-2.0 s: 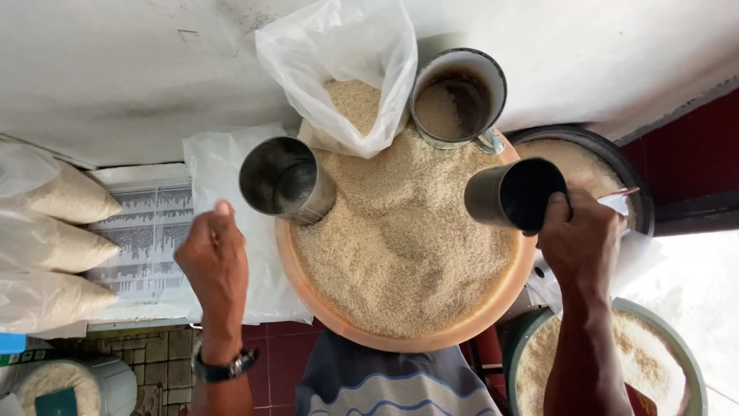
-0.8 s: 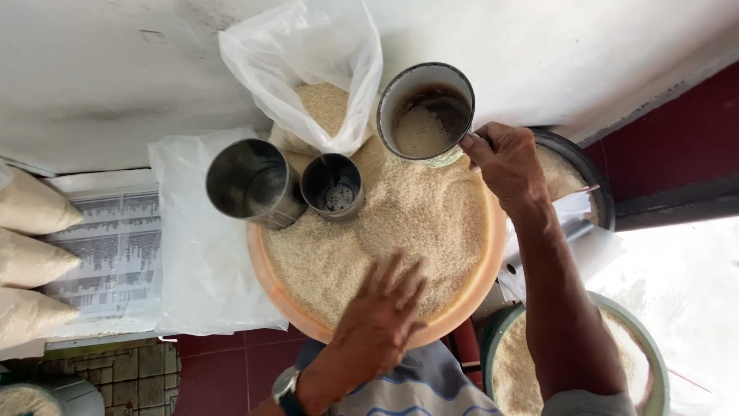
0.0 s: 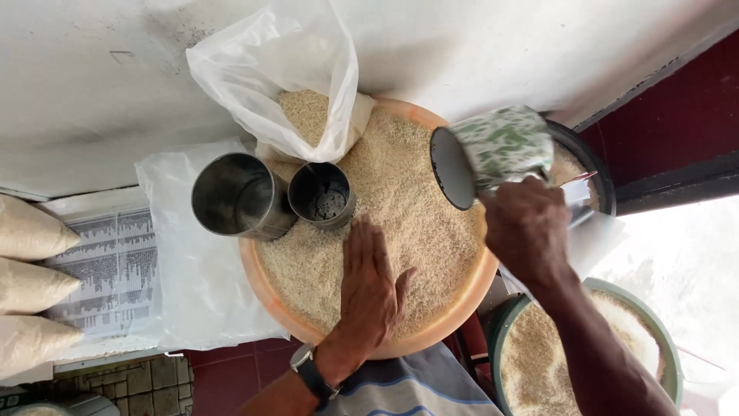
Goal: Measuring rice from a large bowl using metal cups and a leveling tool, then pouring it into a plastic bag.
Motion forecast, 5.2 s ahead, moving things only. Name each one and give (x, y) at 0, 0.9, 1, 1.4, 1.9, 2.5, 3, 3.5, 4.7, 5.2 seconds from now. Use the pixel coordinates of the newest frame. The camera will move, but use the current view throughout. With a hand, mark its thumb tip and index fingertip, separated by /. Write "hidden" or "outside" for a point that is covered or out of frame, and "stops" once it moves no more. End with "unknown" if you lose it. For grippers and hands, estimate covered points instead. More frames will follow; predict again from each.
small dark metal cup: (322, 195) (322, 195) (322, 195) (322, 195) (324, 202) (351, 229) stops
green and white enamel mug: (492, 156) (419, 200) (417, 201) (415, 202) (416, 202) (411, 199) (407, 206) (410, 202) (396, 211) (384, 218)
left hand: (417, 272)/(381, 226) (398, 204)/(380, 174) (418, 198)/(395, 158) (336, 211)/(317, 192) (349, 232)/(339, 230) (364, 263)/(361, 254) (276, 291)/(260, 277) (292, 275)/(259, 260) (299, 272)/(264, 256) (300, 274)/(263, 256)
right hand: (486, 200)/(494, 211) (422, 229)/(444, 252) (433, 221)/(453, 249) (448, 217)/(459, 241) (453, 218)/(466, 243) (448, 231)/(473, 247) (439, 238)/(488, 263) (437, 234)/(464, 255) (410, 244)/(441, 262) (404, 249)/(436, 274)

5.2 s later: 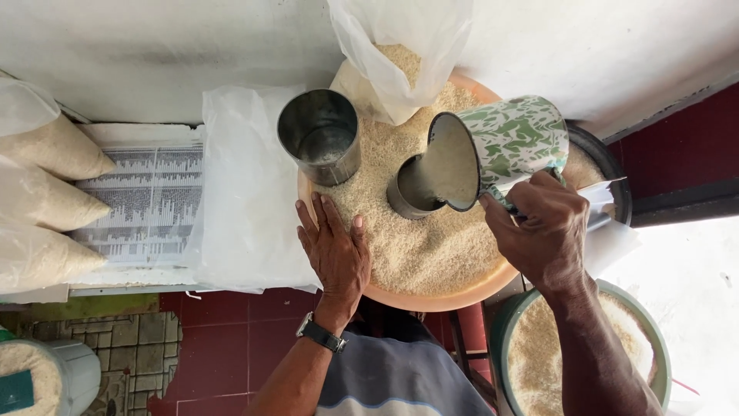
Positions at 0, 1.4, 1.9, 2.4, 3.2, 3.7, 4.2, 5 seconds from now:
green and white enamel mug: (497, 151) (509, 143) (508, 143) (508, 140) (537, 127) (513, 119) stops
gray leveling pipe: (597, 222) (597, 222) (597, 222) (597, 222) (597, 222) (597, 222) (572, 234) (702, 233)
right hand: (488, 196)/(517, 220) (492, 195)/(532, 235) (491, 194)/(528, 234) (491, 196)/(529, 236) (558, 158)/(580, 188) (531, 153)/(535, 155) (543, 238)/(546, 249) (618, 259)/(623, 247)

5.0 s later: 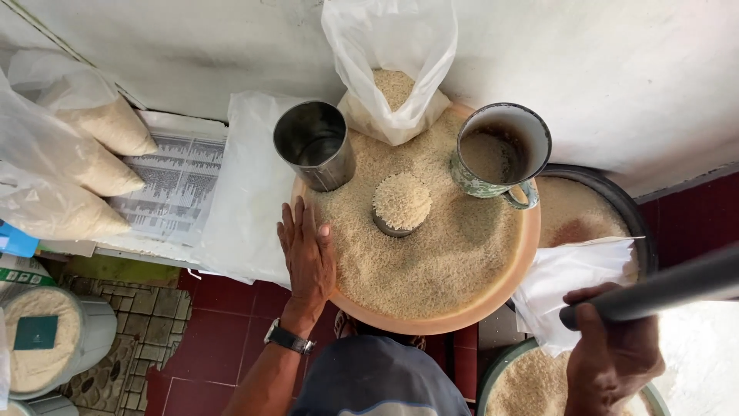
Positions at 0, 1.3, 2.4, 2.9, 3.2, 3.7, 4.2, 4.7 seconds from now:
small dark metal cup: (401, 206) (401, 206) (401, 206) (401, 206) (401, 206) (401, 206) (410, 200) (452, 190)
large steel measuring cup: (315, 144) (315, 144) (315, 144) (315, 144) (315, 144) (309, 140) (343, 156) (376, 169)
gray leveling pipe: (658, 291) (403, 198) (622, 204) (615, 306) (562, 286) stops
left hand: (326, 232)/(310, 203) (352, 181)/(352, 177) (374, 183)/(382, 156) (360, 205)/(373, 177) (316, 218)/(325, 191) (274, 131)/(273, 126) (316, 151)/(318, 129) (346, 154)/(343, 133)
right hand: (581, 310)/(590, 298) (459, 233)/(454, 214) (501, 255)/(523, 241) (550, 319)/(563, 317) (568, 325)/(571, 311) (382, 243)/(436, 184) (383, 222)/(438, 175) (414, 211)/(487, 160)

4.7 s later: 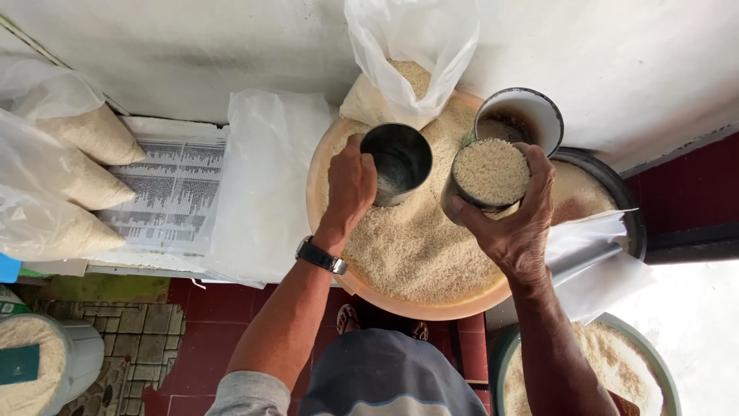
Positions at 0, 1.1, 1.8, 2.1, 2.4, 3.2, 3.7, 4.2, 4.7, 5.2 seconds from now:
small dark metal cup: (487, 179) (481, 159) (454, 140) (451, 144) (457, 145) (452, 133) (458, 124) (456, 121) (464, 119) (462, 112)
open plastic bag of rice: (409, 60) (409, 60) (409, 60) (409, 60) (421, 48) (396, 69) stops
left hand: (365, 151)/(358, 131) (354, 168)/(352, 146) (365, 154)/(369, 131) (387, 122)/(389, 121) (426, 96)/(429, 83) (309, 186)/(298, 183) (316, 196)/(313, 207) stops
right hand: (451, 202)/(525, 148) (454, 187)/(501, 114) (453, 174)/(468, 107) (451, 177)/(461, 114) (449, 178)/(457, 116) (457, 164)/(440, 111) (470, 146)/(441, 104) (459, 125)/(436, 107) (457, 120)/(441, 112) (466, 127)/(434, 106)

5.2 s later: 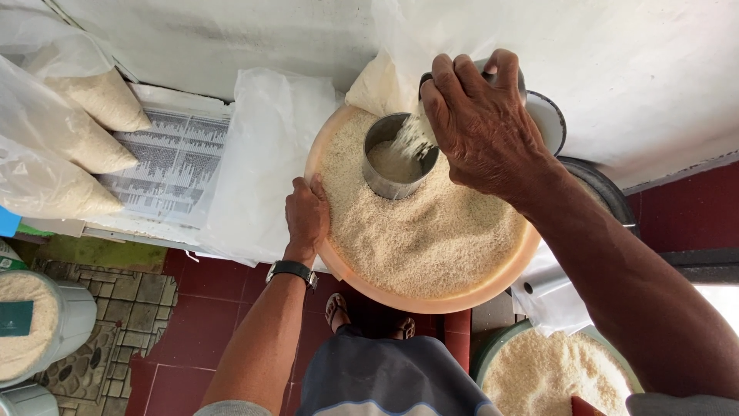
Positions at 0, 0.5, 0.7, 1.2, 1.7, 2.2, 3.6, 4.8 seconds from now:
small dark metal cup: (464, 102) (467, 99) (470, 97) (467, 85) (473, 85) (464, 76) (478, 75) (343, 211)
left hand: (317, 177)/(309, 192) (317, 177)/(310, 192) (317, 177)/(310, 191) (316, 176)/(310, 190) (316, 177)/(309, 189) (315, 177)/(309, 190) (315, 177)/(308, 191) (293, 187)/(300, 181)
right hand: (468, 118)/(437, 93) (467, 115)/(434, 93) (467, 114)/(437, 91) (456, 97)/(431, 85) (469, 113)/(438, 92) (445, 98)/(422, 79) (443, 103)/(420, 75) (350, 229)/(363, 174)

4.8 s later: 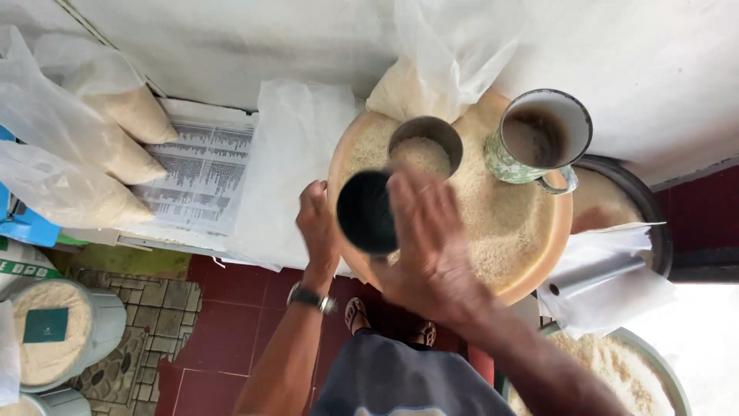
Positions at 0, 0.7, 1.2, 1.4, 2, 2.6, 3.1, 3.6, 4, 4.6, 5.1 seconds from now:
small dark metal cup: (374, 213) (341, 227) (340, 182) (345, 182) (344, 176) (342, 180) (340, 171) (351, 174) stops
large steel measuring cup: (425, 151) (425, 151) (425, 151) (425, 151) (419, 154) (409, 131) stops
green and white enamel mug: (539, 136) (539, 136) (539, 136) (539, 136) (539, 136) (539, 136) (539, 136) (557, 131) (550, 134) (510, 185) (523, 177)
left hand: (318, 192)/(324, 186) (362, 259)/(321, 190) (364, 207)/(311, 152) (370, 204)/(319, 153) (370, 198)/(317, 152) (368, 197)/(317, 152) (368, 194)/(317, 144) (337, 202)/(300, 182) (430, 235)/(380, 211) (446, 209)/(417, 188) (513, 182)/(493, 150)
right hand: (380, 231)/(395, 176) (362, 249)/(363, 198) (517, 247)/(531, 223) (577, 243)/(589, 231) (436, 168)/(437, 185) (430, 137)/(427, 157) (566, 147)/(572, 140) (562, 160)/(554, 177) (527, 180)/(534, 183) (489, 224)/(503, 234) (503, 206)/(513, 216)

